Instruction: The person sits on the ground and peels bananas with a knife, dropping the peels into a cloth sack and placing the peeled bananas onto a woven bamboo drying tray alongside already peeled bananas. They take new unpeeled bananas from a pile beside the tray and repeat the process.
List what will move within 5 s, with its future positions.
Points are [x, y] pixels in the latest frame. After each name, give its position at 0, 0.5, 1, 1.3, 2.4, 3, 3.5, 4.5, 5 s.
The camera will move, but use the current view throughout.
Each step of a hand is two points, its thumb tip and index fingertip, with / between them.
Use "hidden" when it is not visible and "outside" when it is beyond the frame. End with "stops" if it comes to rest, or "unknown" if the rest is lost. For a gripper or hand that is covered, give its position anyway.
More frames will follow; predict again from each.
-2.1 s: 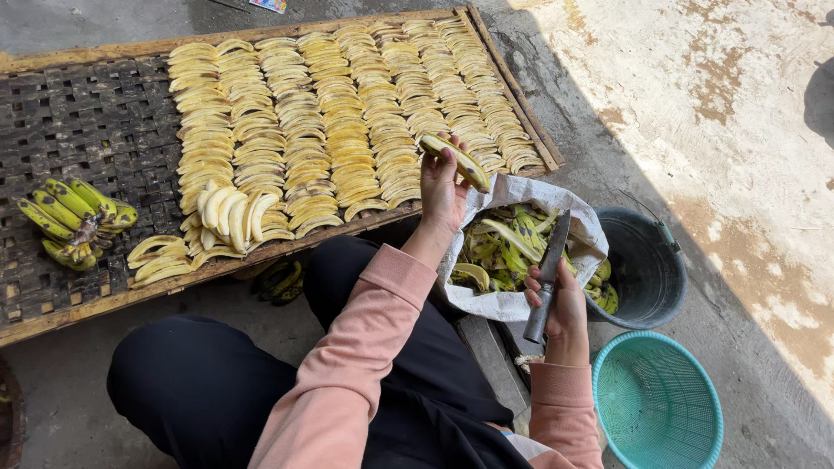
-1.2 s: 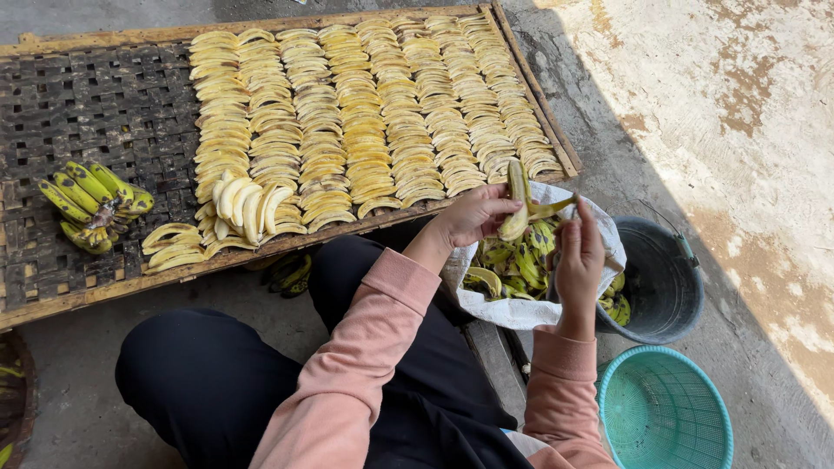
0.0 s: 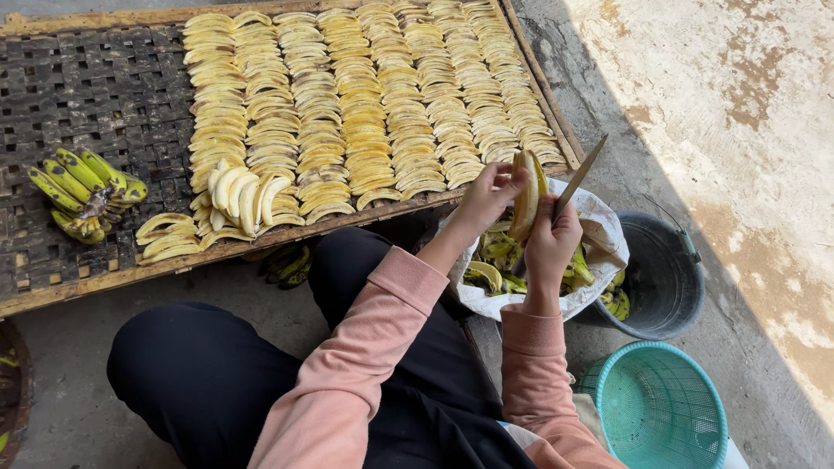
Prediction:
kitchen knife with dark handle: [563, 199] [589, 205] [594, 179] [504, 198] [391, 198] [348, 190] [353, 142] [413, 155] [481, 176]
small green banana: [526, 194] [501, 179] [532, 190] [469, 186] [387, 186] [355, 196] [287, 169] hidden hidden
small green banana: hidden hidden hidden hidden hidden hidden hidden [73, 225] [280, 76]
left hand: [522, 175]/[519, 171] [500, 173]/[505, 164] [525, 211]/[508, 153] [458, 149]/[470, 147] [357, 152]/[371, 151] [338, 166]/[344, 161] [305, 170]/[290, 174] [105, 218]/[93, 226] [299, 73]/[272, 65]
right hand: [549, 197]/[538, 203] [564, 209]/[581, 211] [547, 183]/[563, 176] [478, 225]/[507, 179] [397, 219]/[392, 187] [362, 206]/[350, 180] [364, 161]/[363, 119] [416, 172]/[426, 142] [485, 170]/[508, 137]

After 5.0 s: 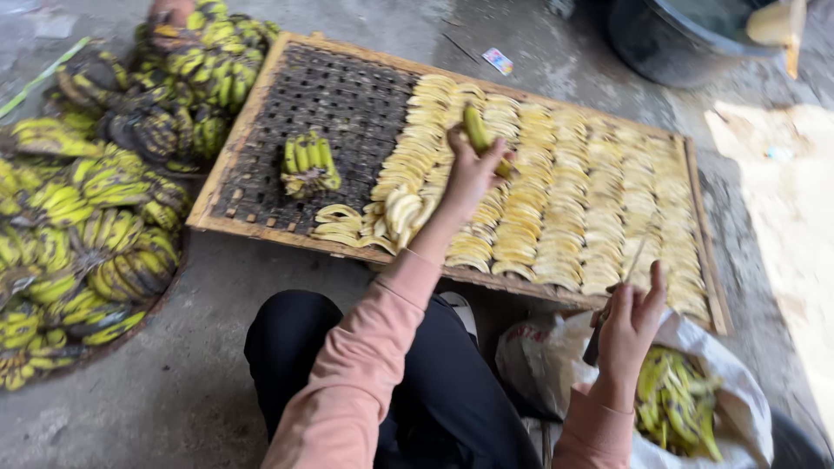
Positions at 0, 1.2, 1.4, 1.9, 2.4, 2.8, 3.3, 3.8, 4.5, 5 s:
kitchen knife with dark handle: [620, 293] [691, 392] [660, 412] [678, 386] [684, 363] [697, 369] [713, 376] [789, 438] [580, 312] [560, 290]
small green banana: [481, 137] [671, 307] [613, 255] [644, 282] [645, 315] [648, 329] [654, 343] [613, 329] [567, 287] [550, 277]
left hand: [499, 141]/[477, 126] [676, 320]/[687, 292] [617, 253]/[615, 225] [646, 282]/[650, 254] [643, 306]/[646, 303] [648, 325]/[670, 333] [653, 332]/[628, 321] [639, 306]/[655, 310] [559, 241]/[574, 248] [544, 238]/[554, 246]
right hand: [629, 290]/[665, 270] [728, 395]/[686, 385] [694, 405]/[662, 387] [656, 368]/[658, 363] [668, 352]/[675, 350] [752, 414]/[764, 411] [694, 355]/[683, 353] [778, 406]/[765, 407] [579, 341]/[588, 309] [561, 310]/[569, 281]

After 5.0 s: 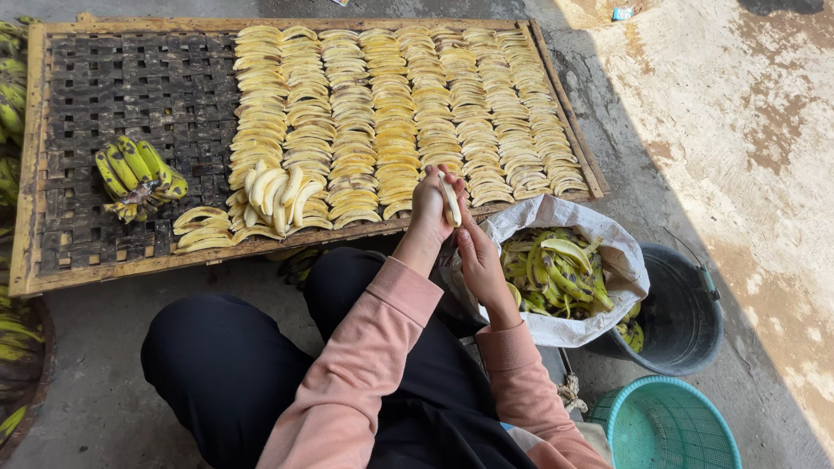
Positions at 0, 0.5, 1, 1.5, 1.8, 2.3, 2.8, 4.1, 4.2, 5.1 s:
kitchen knife with dark handle: [453, 212] [408, 164] [361, 114] [364, 88] [350, 101] [362, 83] [570, 178] [576, 228] [577, 242] [541, 242]
small green banana: [450, 202] [421, 197] [293, 146] hidden hidden hidden hidden hidden hidden hidden
small green banana: hidden hidden hidden [180, 161] [173, 160] [141, 55] [542, 169] [543, 211] [544, 210] [527, 200]
left hand: [432, 167]/[443, 172] [408, 170]/[422, 166] [318, 142]/[316, 132] [241, 155]/[238, 145] [203, 172]/[194, 165] [166, 58]/[167, 59] [518, 203]/[523, 163] [542, 239]/[560, 232] [541, 240]/[563, 230] [510, 177]/[529, 195]
right hand: [460, 231]/[459, 201] [429, 214]/[422, 186] [351, 122]/[346, 62] [370, 110]/[375, 56] [355, 116]/[358, 65] [361, 92]/[372, 53] [545, 168]/[541, 158] [581, 231]/[562, 237] [596, 230]/[564, 240] [538, 255]/[552, 215]

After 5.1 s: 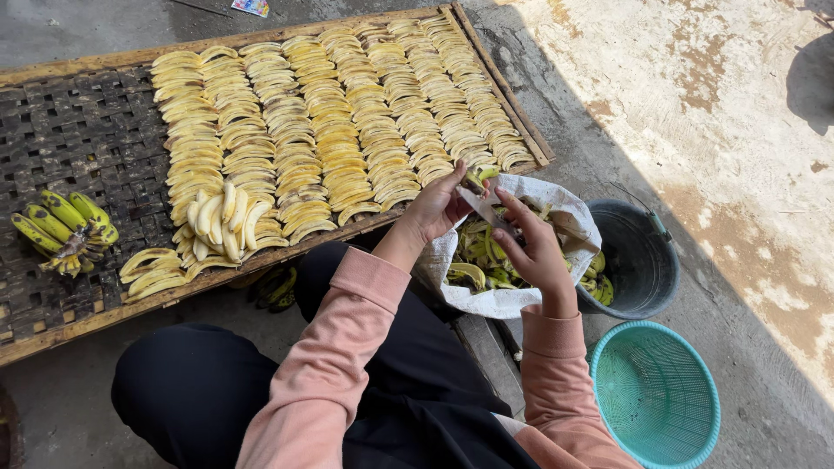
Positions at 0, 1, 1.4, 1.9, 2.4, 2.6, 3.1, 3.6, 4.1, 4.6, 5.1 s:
kitchen knife with dark handle: [496, 219] [539, 206] [524, 229] [526, 196] [532, 207] [543, 227] [517, 198] [612, 184] [559, 215] [413, 206] [386, 205]
small green banana: [477, 181] [474, 184] [476, 177] [489, 192] [457, 177] [428, 168] [467, 184] [500, 199] [422, 170] [406, 174] [379, 185]
left hand: [458, 162]/[479, 176] [457, 167]/[485, 174] [470, 176]/[482, 171] [481, 189]/[491, 194] [447, 163]/[455, 166] [436, 159]/[422, 154] [489, 207]/[479, 177] [489, 202]/[500, 194] [400, 150]/[403, 143] [385, 140]/[398, 129] [352, 149]/[365, 147]
right hand: [496, 232]/[501, 191] [550, 192]/[540, 184] [530, 213]/[527, 203] [506, 190]/[504, 189] [511, 198]/[510, 197] [526, 219]/[536, 200] [503, 204]/[504, 205] [589, 194]/[586, 193] [538, 219]/[547, 210] [425, 226]/[419, 189] [397, 219]/[388, 186]

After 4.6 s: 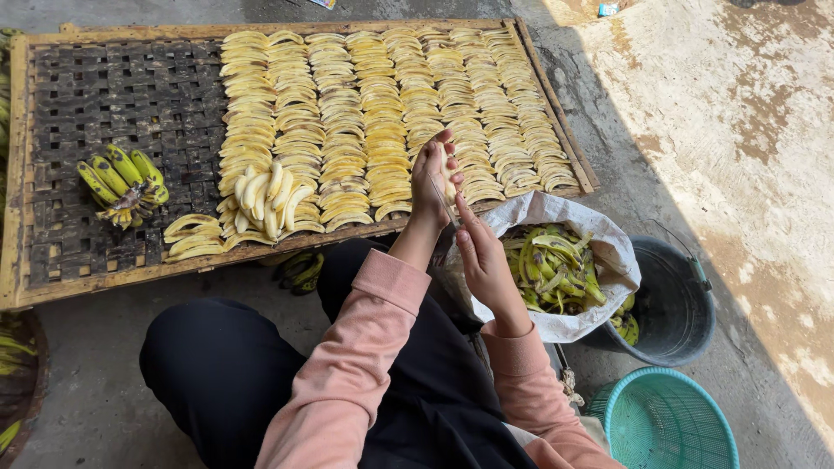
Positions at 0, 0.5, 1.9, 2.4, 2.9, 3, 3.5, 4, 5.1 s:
kitchen knife with dark handle: [451, 212] [424, 207] [404, 189] [431, 196] [428, 191] [438, 195] [515, 198] [573, 226] [595, 227]
small green banana: [447, 180] [420, 186] [295, 178] hidden hidden hidden hidden hidden hidden
small green banana: hidden hidden [175, 170] [160, 167] [143, 84] [208, 56] [502, 187] [546, 202] [547, 217]
left hand: [431, 143]/[446, 135] [397, 147]/[410, 147] [286, 164]/[266, 154] [166, 158]/[132, 143] [155, 79]/[154, 69] [226, 61]/[230, 46] [497, 193]/[503, 168] [538, 211]/[557, 196] [545, 225]/[551, 204]
right hand: [460, 233]/[460, 197] [432, 222]/[428, 189] [402, 199]/[410, 163] [431, 206]/[440, 175] [427, 199]/[438, 168] [434, 198]/[446, 163] [516, 220]/[543, 178] [574, 225]/[571, 213] [578, 216]/[570, 220]

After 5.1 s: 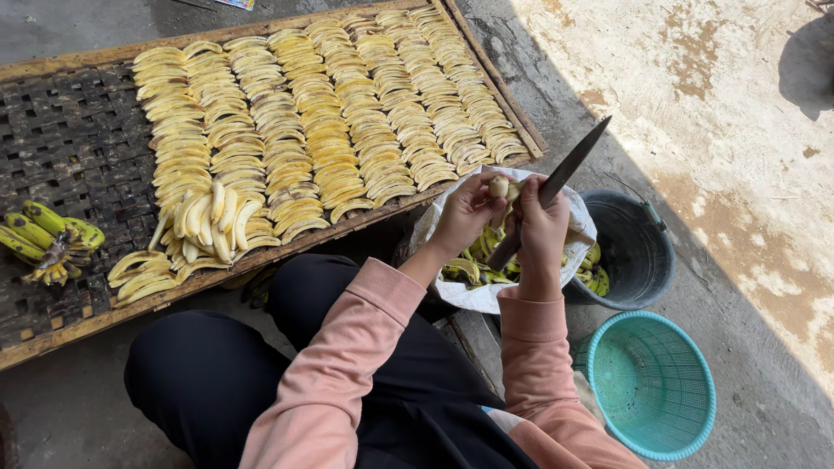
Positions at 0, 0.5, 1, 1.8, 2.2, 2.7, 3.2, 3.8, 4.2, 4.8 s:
kitchen knife with dark handle: [549, 191] [525, 216] [517, 213] [501, 207] hidden hidden hidden [425, 174] [438, 222] [488, 213]
small green banana: [502, 190] [466, 185] [474, 214] [482, 186] [418, 187] [412, 193] [407, 192] [261, 180] hidden hidden
small bunch of green bananas: [50, 242] [50, 242] [50, 242] [50, 242] [50, 242] [50, 242] [50, 242] [50, 242] [51, 243] [164, 167]
left hand: [502, 198]/[504, 176] [463, 170]/[464, 168] [492, 223]/[499, 194] [462, 179]/[483, 182] [388, 152]/[408, 147] [386, 156]/[401, 152] [386, 156]/[406, 150] [262, 164]/[252, 157] [129, 219]/[93, 194] [192, 152]/[164, 139]
right hand: [531, 184]/[525, 188] [498, 227]/[514, 206] [580, 185]/[578, 183] [480, 202]/[494, 183] [442, 237]/[440, 200] [425, 229]/[420, 196] [414, 199]/[406, 171] [422, 177]/[434, 148] [424, 216]/[418, 201] [469, 219]/[472, 194]

